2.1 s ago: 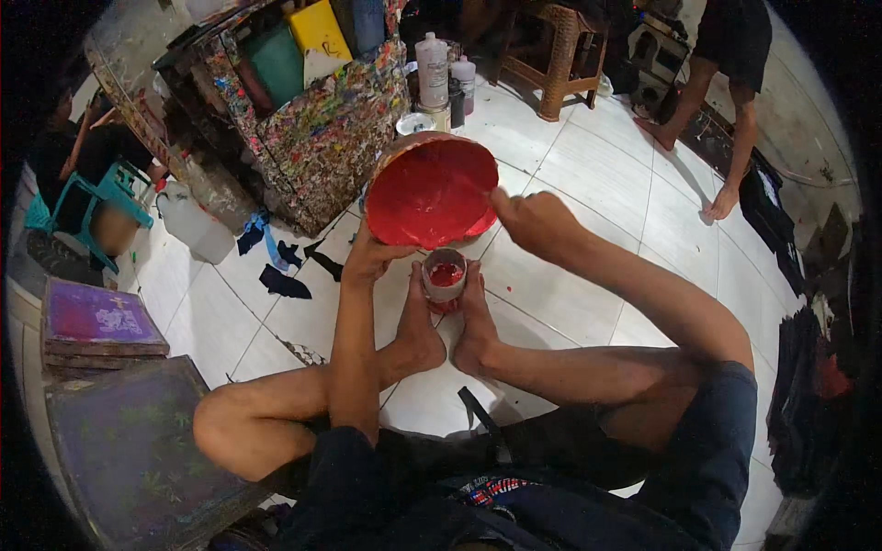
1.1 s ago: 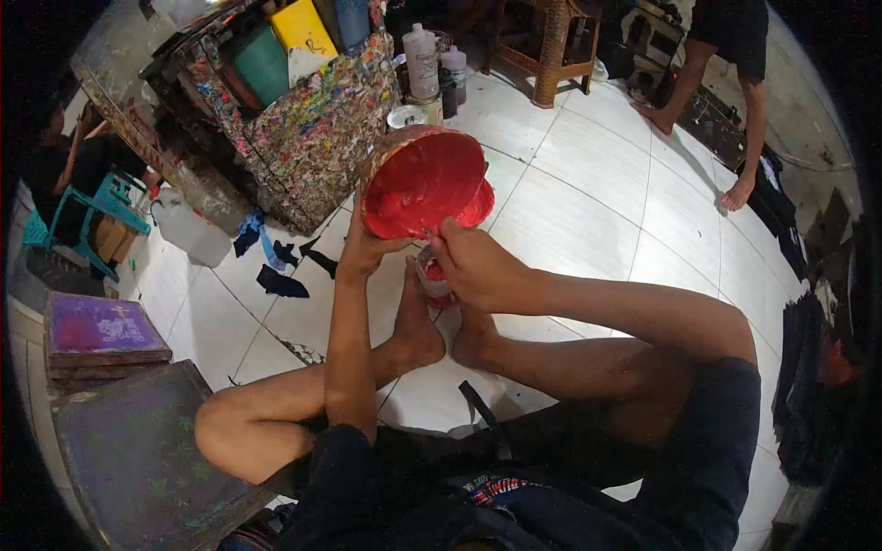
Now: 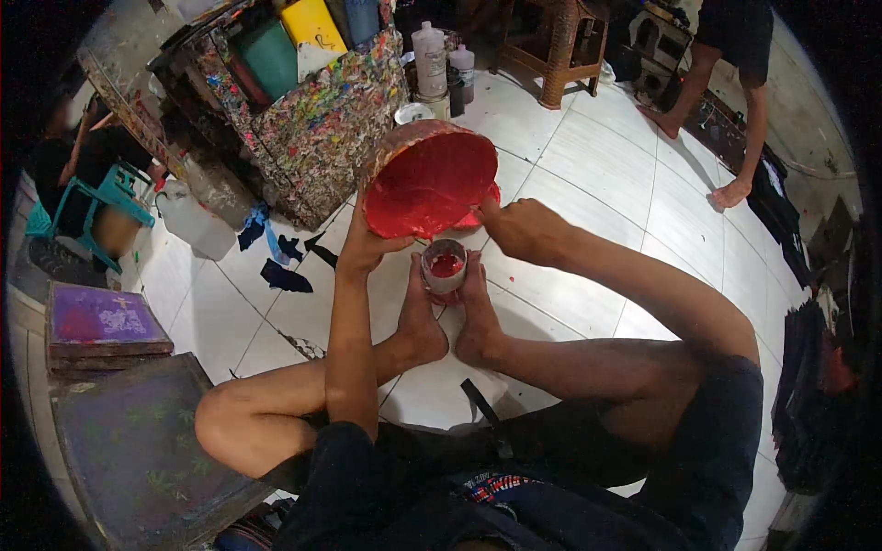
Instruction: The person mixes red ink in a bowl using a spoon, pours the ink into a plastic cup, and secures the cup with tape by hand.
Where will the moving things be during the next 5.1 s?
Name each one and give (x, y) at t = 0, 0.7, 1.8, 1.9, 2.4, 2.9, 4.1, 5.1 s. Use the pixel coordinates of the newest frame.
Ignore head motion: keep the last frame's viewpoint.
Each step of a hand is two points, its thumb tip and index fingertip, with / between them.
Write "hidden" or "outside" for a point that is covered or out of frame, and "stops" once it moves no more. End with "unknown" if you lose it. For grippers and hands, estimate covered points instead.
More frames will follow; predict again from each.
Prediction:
metal spoon: (469, 208) (480, 204) (495, 205) (493, 203) (478, 220) (433, 235) (477, 223) (479, 233)
right hand: (487, 223)/(494, 209) (507, 227)/(504, 210) (523, 232)/(525, 218) (519, 233)/(519, 217) (500, 239)/(506, 224) (444, 262)/(453, 241) (487, 222)/(488, 232) (510, 240)/(518, 251)

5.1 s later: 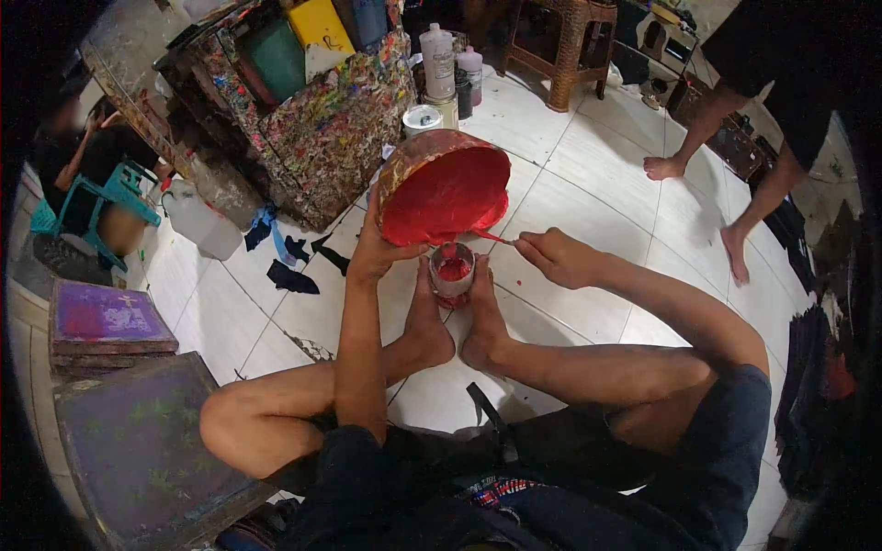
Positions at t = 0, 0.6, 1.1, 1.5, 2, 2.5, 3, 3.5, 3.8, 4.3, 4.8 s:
red ink bowl with paint-crusted outside: (444, 187) (444, 189) (441, 185) (450, 186) (442, 186) (443, 186) (437, 185) (447, 184) (439, 182) (433, 187) (389, 201)
metal spoon: (489, 237) (498, 238) (509, 215) (494, 229) (480, 231) (498, 227) (490, 248) (489, 247) (482, 252) (469, 177) (396, 205)
left hand: (427, 252)/(388, 179) (428, 249)/(388, 176) (427, 247)/(389, 176) (438, 245)/(402, 175) (434, 247)/(394, 175) (430, 249)/(390, 174) (426, 247)/(381, 177) (439, 243)/(392, 175) (436, 239)/(386, 174) (410, 225)/(399, 199) (369, 211)/(386, 209)
right hand: (520, 245)/(528, 255) (532, 247)/(542, 249) (533, 225)/(545, 222) (520, 243)/(524, 237) (519, 249)/(522, 238) (522, 245)/(533, 238) (531, 266)/(542, 261) (519, 249)/(526, 268) (515, 254)/(523, 268) (461, 161)/(490, 171) (494, 162)/(516, 171)

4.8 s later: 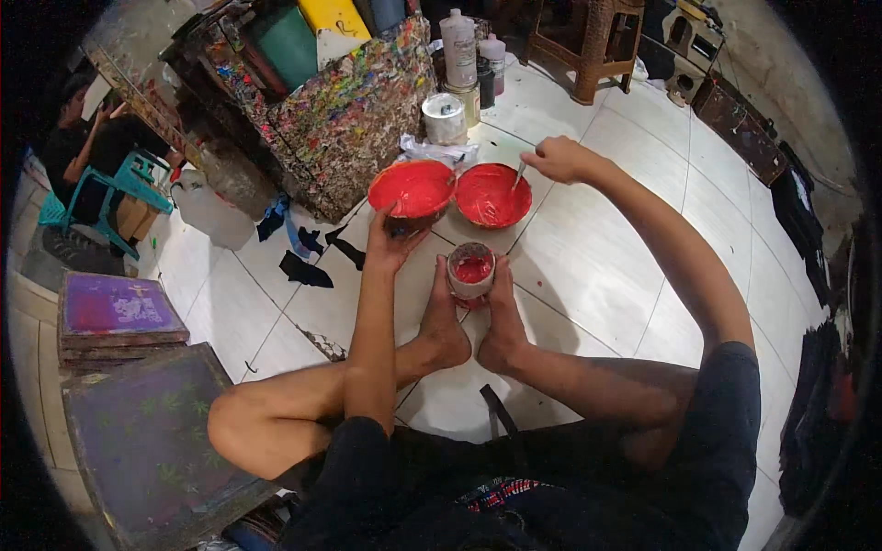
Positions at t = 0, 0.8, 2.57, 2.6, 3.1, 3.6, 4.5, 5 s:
red ink bowl with paint-crusted outside: (412, 196) (397, 220) stops
dark navy cloth scrap: (305, 271) (305, 271) (340, 244) (327, 240) (319, 287) (331, 319) (308, 297) (319, 256)
left hand: (391, 202)/(408, 201) (332, 228)/(352, 225) (274, 240)/(359, 203) (277, 238)/(365, 198) (269, 251)/(355, 202) (240, 271)/(332, 211) (251, 279)/(340, 217) (259, 278)/(342, 227)
right hand: (523, 157)/(546, 167) (521, 219)/(528, 220) (360, 245)/(343, 212) (352, 254)/(332, 222) (346, 300)/(310, 275) (356, 323)/(322, 304) (317, 306)/(305, 286) (347, 272)/(332, 249)

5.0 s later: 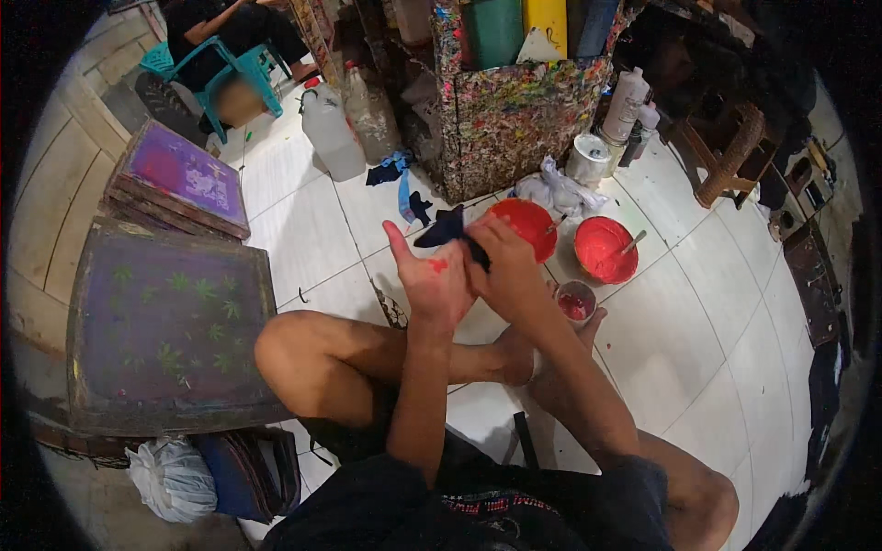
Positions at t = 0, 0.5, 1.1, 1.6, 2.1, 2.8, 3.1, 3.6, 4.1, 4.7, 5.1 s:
roll of tape: (575, 303) (575, 303) (575, 303) (575, 303) (561, 309) (563, 302) (561, 302) (565, 294) (586, 269) (612, 317) (618, 322)
clear plastic bag of red ink: (573, 309) (573, 309) (573, 309) (573, 309) (573, 309) (562, 322) (565, 325) (566, 325) (578, 314) (579, 305) (591, 302)
dark navy cloth scrap: (452, 233) (436, 262) (418, 254) (451, 259) (399, 269) stops
left hand: (383, 225)/(485, 217) (367, 233)/(473, 215) (379, 223)/(483, 214) (425, 227)/(464, 230) (471, 267)/(444, 263) (559, 326)/(540, 291) (551, 316)/(542, 296) (552, 317)/(550, 312) (562, 311)/(560, 308) (550, 324)/(551, 315) (557, 330)/(560, 310)
right hand: (471, 261)/(469, 234) (435, 282)/(429, 264) (444, 295)/(425, 266) (459, 286)/(451, 264) (564, 329)/(566, 289) (563, 325)/(569, 279) (568, 330)/(561, 281) (572, 318)/(570, 272) (592, 297)/(596, 249) (589, 314)/(604, 283) (575, 283)/(582, 280)

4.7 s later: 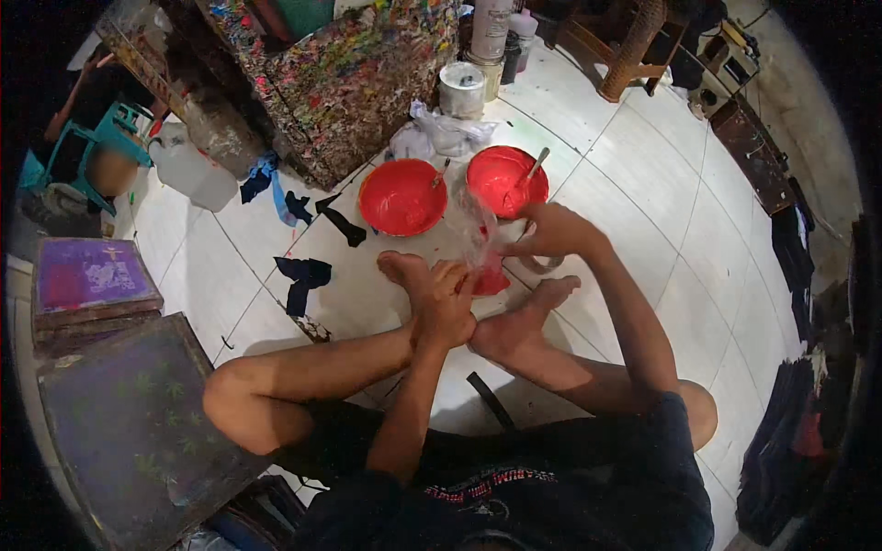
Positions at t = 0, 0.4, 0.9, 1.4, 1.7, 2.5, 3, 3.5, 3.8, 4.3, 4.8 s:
clear plastic bag of red ink: (488, 271) (502, 267) (507, 266) (504, 278) (492, 269) (499, 272) (524, 274) (799, 402) hidden (734, 184) (546, 285)
left hand: (472, 285)/(470, 274) (482, 288)/(477, 267) (501, 244)/(495, 220) (503, 252)/(512, 238) (499, 240)/(511, 225) (503, 246)/(504, 249) (516, 263)/(524, 255) (575, 243)/(582, 226) (820, 169)/(810, 139) (626, 112)/(611, 95) (486, 250)/(486, 245)
right hand: (512, 262)/(521, 219) (484, 236)/(492, 229) (508, 230)/(514, 232) (492, 268)/(483, 217) (508, 250)/(523, 225) (505, 252)/(499, 234) (546, 268)/(553, 257) (666, 258)/(659, 237) (796, 147)/(822, 143) (585, 116)/(566, 120) (494, 260)/(498, 256)

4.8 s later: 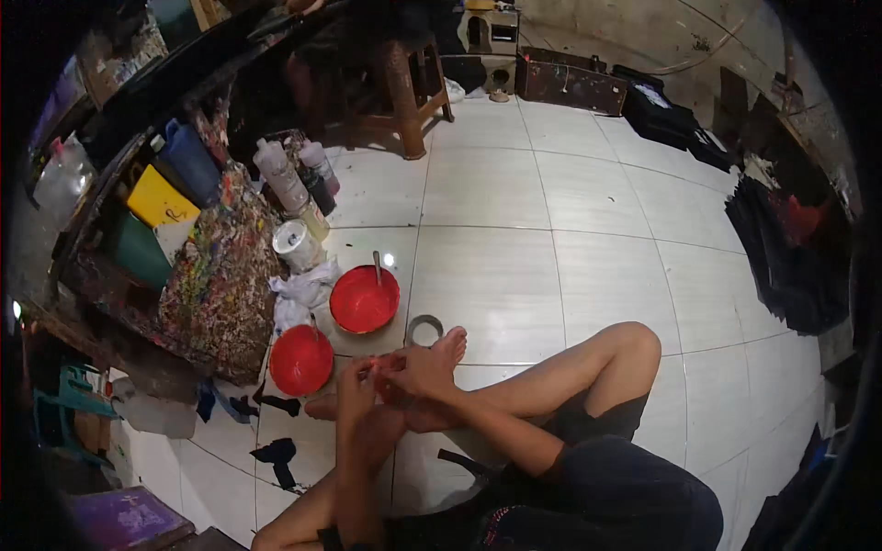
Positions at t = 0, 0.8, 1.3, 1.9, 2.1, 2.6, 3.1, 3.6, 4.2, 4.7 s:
clear plastic bag of red ink: (387, 379) (394, 375) (389, 380) (391, 377) (391, 376) (404, 373) (404, 377) (412, 369) (414, 368) (421, 377)
left hand: (374, 366)/(373, 361) (387, 373)/(378, 365) (382, 374)/(374, 367) (382, 374)/(376, 367) (379, 372)/(375, 366) (385, 362)/(381, 356) (393, 369)/(387, 361) (394, 359)/(383, 351) (408, 364)/(399, 357) (413, 371)/(399, 360)
right hand: (377, 372)/(383, 365) (390, 363)/(391, 359) (388, 368)/(380, 362) (375, 367)/(374, 358) (376, 367)/(377, 358) (394, 351)/(390, 348) (397, 358)/(397, 356) (395, 347)/(399, 343) (402, 363)/(410, 354) (392, 350)/(406, 368)

